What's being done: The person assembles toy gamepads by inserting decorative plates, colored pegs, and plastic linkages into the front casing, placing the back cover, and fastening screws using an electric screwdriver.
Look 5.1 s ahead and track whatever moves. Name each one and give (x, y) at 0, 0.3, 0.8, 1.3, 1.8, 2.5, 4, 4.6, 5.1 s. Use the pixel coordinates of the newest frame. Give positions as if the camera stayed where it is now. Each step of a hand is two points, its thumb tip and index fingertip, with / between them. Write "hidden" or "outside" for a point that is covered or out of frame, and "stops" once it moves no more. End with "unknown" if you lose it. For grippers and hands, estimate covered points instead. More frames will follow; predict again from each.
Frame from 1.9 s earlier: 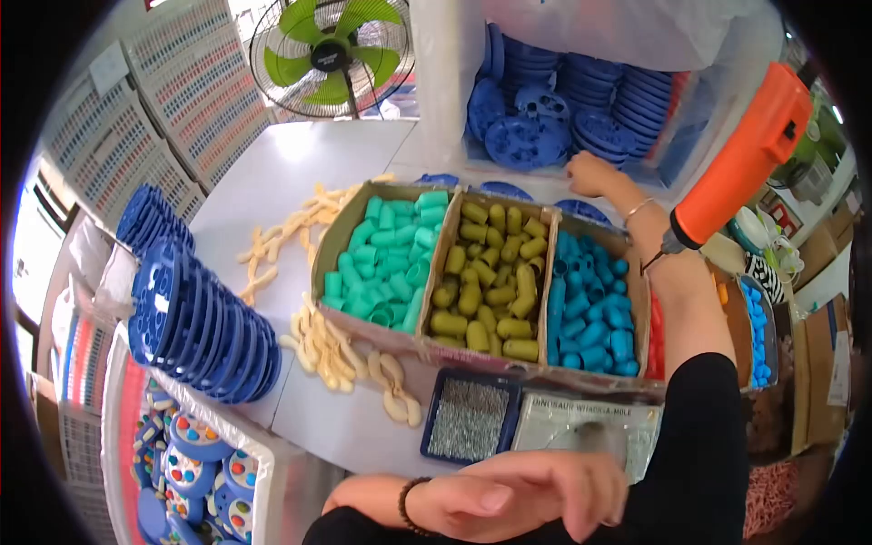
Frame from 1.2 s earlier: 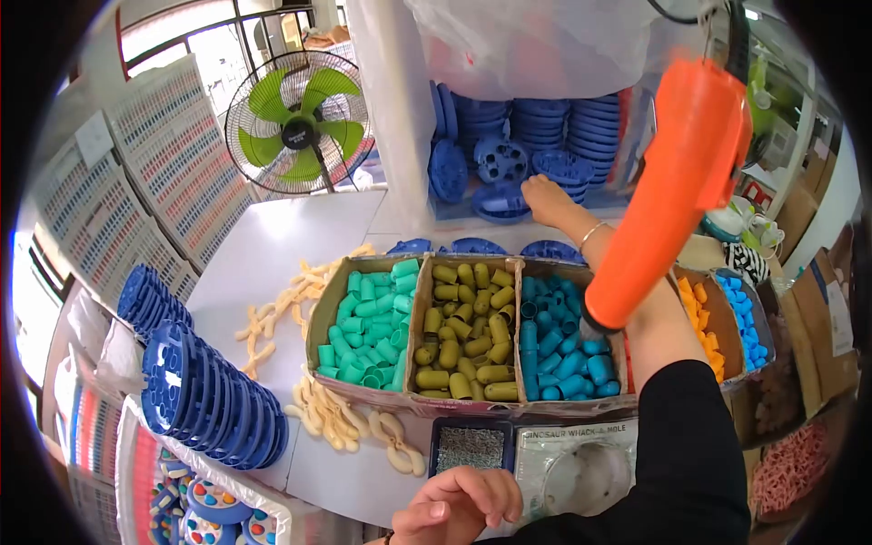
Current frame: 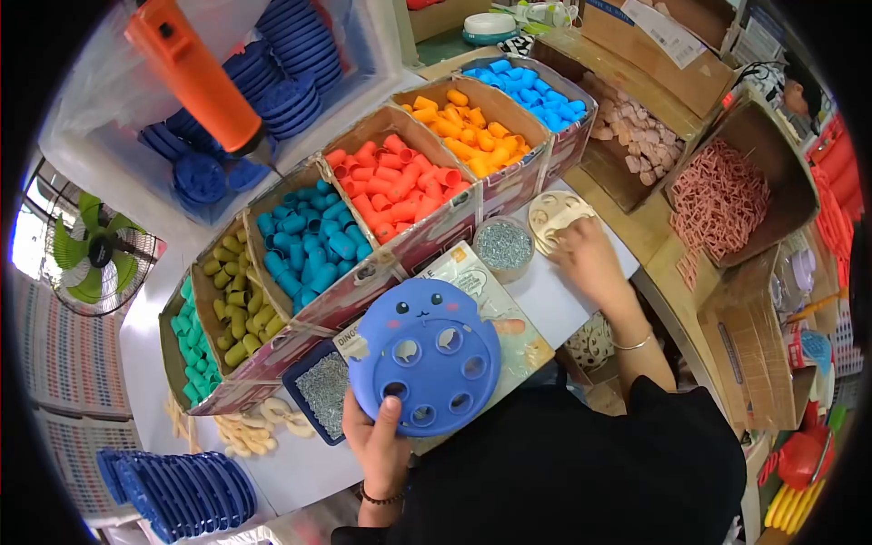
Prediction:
blue toy front casing with face: (425, 357) (437, 351) (422, 339) (392, 343) (387, 346) (379, 348) (398, 356) (374, 349) (389, 378)
cream decorative plate with holes: (560, 221) (563, 227) (573, 200) (450, 293) (415, 350) (406, 351) (437, 368) (397, 360) (416, 395)
left hand: (395, 397)/(375, 368) (390, 390)/(383, 360) (394, 394)/(375, 354) (412, 393)/(379, 354) (395, 390)/(362, 356) (376, 391)/(354, 355) (432, 402)/(391, 357) (382, 403)/(342, 367) (375, 410)/(333, 363)
right hand: (559, 250)/(562, 240) (552, 263)/(554, 253) (627, 194)/(612, 197) (498, 287)/(476, 288) (469, 315)/(469, 321) (467, 350)/(480, 351) (425, 336)/(407, 314) (454, 377)/(434, 310) (466, 384)/(443, 311)

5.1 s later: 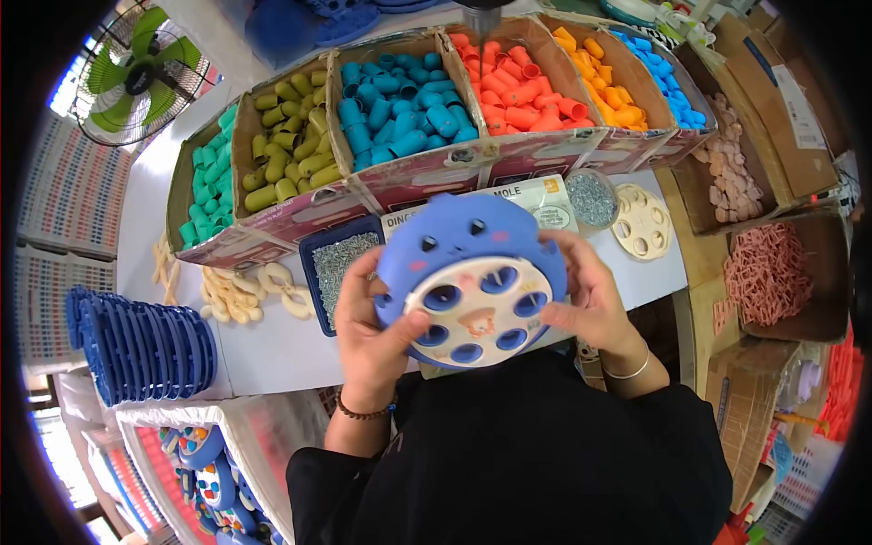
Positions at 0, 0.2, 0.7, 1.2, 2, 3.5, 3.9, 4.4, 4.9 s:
blue toy front casing with face: (471, 279) (493, 293) (494, 299) (487, 295) (490, 295) (490, 280) (497, 286) (474, 271) (480, 271)
cream decorative plate with holes: (478, 312) (505, 328) (505, 333) (498, 325) (500, 324) hidden hidden (501, 278) hidden
left hand: (429, 312)/(387, 241) (463, 322)/(424, 261) (471, 336)/(419, 269) (457, 310)/(423, 255) unknown
right hand: (536, 320)/(531, 233) (537, 300)/(531, 225) (532, 292)/(526, 232) (527, 281)/(520, 237) (532, 276)/(525, 230) (524, 334)/(506, 268) (530, 350)/(510, 276) (486, 341)/(488, 265) (472, 342)/(488, 284)

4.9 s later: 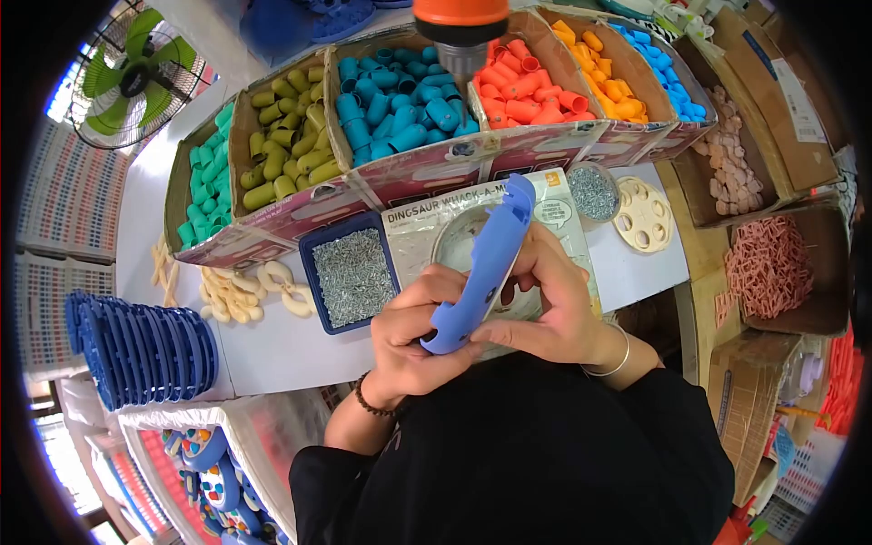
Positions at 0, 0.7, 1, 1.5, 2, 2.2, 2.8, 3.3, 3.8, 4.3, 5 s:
blue toy front casing with face: (484, 266) (494, 256) (491, 256) (443, 252) (453, 244) (461, 243) (508, 242) (504, 219) (508, 226) (501, 227) (504, 237)
cream decorative plate with holes: hidden hidden hidden (445, 259) (457, 258) (462, 256) (526, 286) (505, 251) (496, 246) (496, 250) (494, 254)
left hand: (478, 345)/(466, 334) (481, 329)/(473, 322) (486, 327)/(477, 321) (356, 266)/(371, 228) (380, 242)/(353, 205) (392, 241)/(361, 206) (531, 304)/(543, 271) (527, 273)/(525, 227) (517, 275)/(525, 241) (521, 284)/(511, 237) (496, 296)/(508, 256)
right hand: (477, 338)/(492, 278) (490, 321)/(498, 270) (495, 311)/(500, 266) (547, 280)/(523, 213) (529, 300)/(516, 228) (534, 300)/(523, 230) (567, 263)/(548, 201) (550, 219)/(527, 182) (547, 239)/(535, 189) (550, 244)/(543, 195) (542, 265)/(542, 209)

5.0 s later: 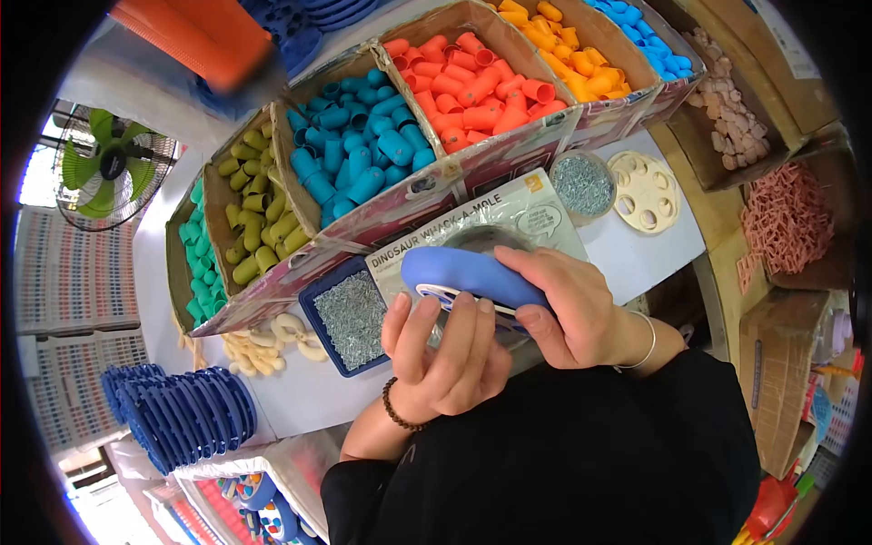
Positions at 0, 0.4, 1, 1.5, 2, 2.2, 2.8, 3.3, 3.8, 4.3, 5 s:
blue toy front casing with face: (474, 282) (474, 292) (471, 293) (471, 293) (467, 307) (470, 304) (451, 268) (438, 308) (443, 309) (448, 302) (465, 303)
cream decorative plate with holes: (466, 302) (470, 325) hidden hidden hidden hidden (484, 282) (474, 310) (478, 310) (486, 303) (529, 277)
left hand: (480, 338)/(483, 299) (478, 349)/(487, 314) (495, 337)/(495, 315) (478, 344)/(494, 316) (474, 355)/(491, 332) (488, 352)/(493, 330) (458, 367)/(411, 343) (452, 359)/(415, 282) (472, 344)/(422, 267) (504, 374)/(436, 257) (495, 376)/(435, 268)
right hand: (518, 308)/(508, 247) (505, 323)/(503, 265) (510, 318)/(506, 270) (505, 320)/(512, 286) (502, 328)/(509, 294) (504, 326)/(507, 290) (489, 341)/(549, 178) (474, 387)/(455, 303) (496, 385)/(457, 286) (516, 384)/(463, 287) (555, 333)/(499, 267)

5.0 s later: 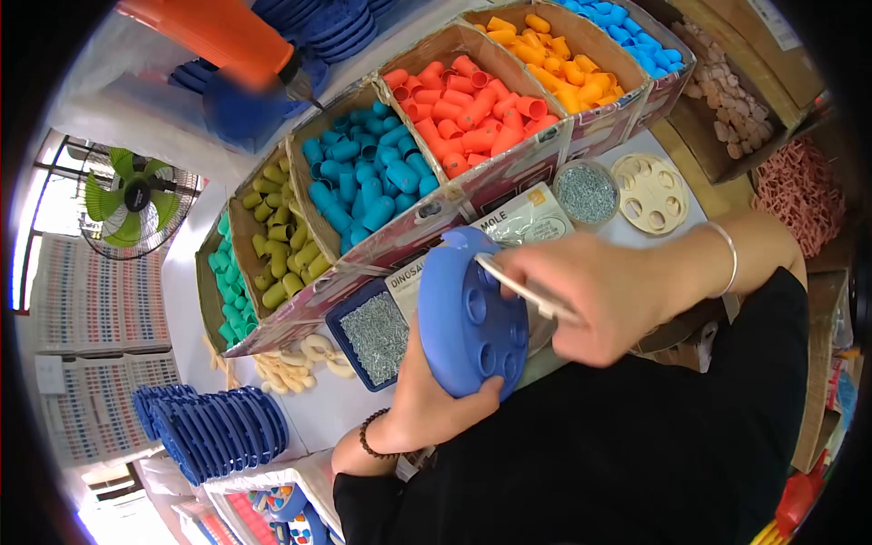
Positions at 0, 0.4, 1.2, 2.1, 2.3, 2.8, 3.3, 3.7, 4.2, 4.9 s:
blue toy front casing with face: (471, 316) (433, 323) (425, 283) (440, 293) (412, 285) (408, 298) (416, 305) (469, 345) stops
cream decorative plate with holes: (529, 289) (539, 218) (478, 320) (474, 304) (428, 297) (451, 322) (448, 325) (489, 375) stops
left hand: (502, 382)/(443, 286) (374, 360)/(370, 298) (415, 356)/(379, 294) (403, 340)/(392, 286) (418, 354)/(360, 307) (447, 395)/(385, 338) (452, 392)/(394, 334) (455, 391)/(387, 307) (456, 379)/(407, 322) (466, 381)/(417, 328)
right hand: (557, 340)/(500, 282) (578, 195)/(536, 182) (545, 271)/(519, 264) (519, 313)/(502, 244) (508, 289)/(511, 203) (512, 332)/(490, 261) (516, 308)/(486, 267) (510, 358)/(488, 271) (517, 365)/(488, 280) (493, 371)/(484, 267)

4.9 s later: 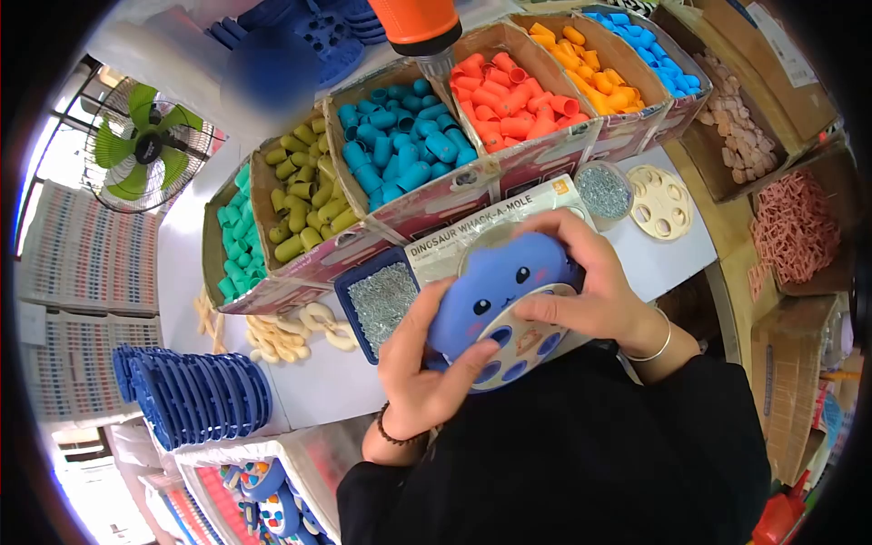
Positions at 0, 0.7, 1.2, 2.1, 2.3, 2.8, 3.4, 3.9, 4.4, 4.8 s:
blue toy front casing with face: (504, 302) (473, 255) (529, 240) (494, 282) (498, 284) (501, 294) (501, 291) stops
cream decorative plate with holes: (520, 338) (475, 267) hidden hidden hidden hidden hidden hidden hidden hidden
cream curved ear piece: (327, 326) (327, 326) (327, 326) (382, 277) (467, 205) (470, 218) (464, 213) (472, 209) stops
left hand: (493, 341)/(453, 280) (439, 326)/(383, 245) (370, 339)/(366, 324) (368, 308)/(357, 307) (442, 233)/(447, 224) (446, 244)/(454, 231) (441, 241)/(448, 228) (439, 268)/(465, 223) (429, 312)/(415, 285) (438, 323)/(432, 302)
right hand: (524, 329)/(522, 229) (527, 307)/(515, 242) (560, 330)/(562, 285) (525, 349)/(526, 325) (527, 347)/(535, 329) (530, 342)/(540, 330) (531, 340)/(540, 330) (530, 342)/(534, 322) (692, 154)/(707, 147) (707, 143)/(712, 138)

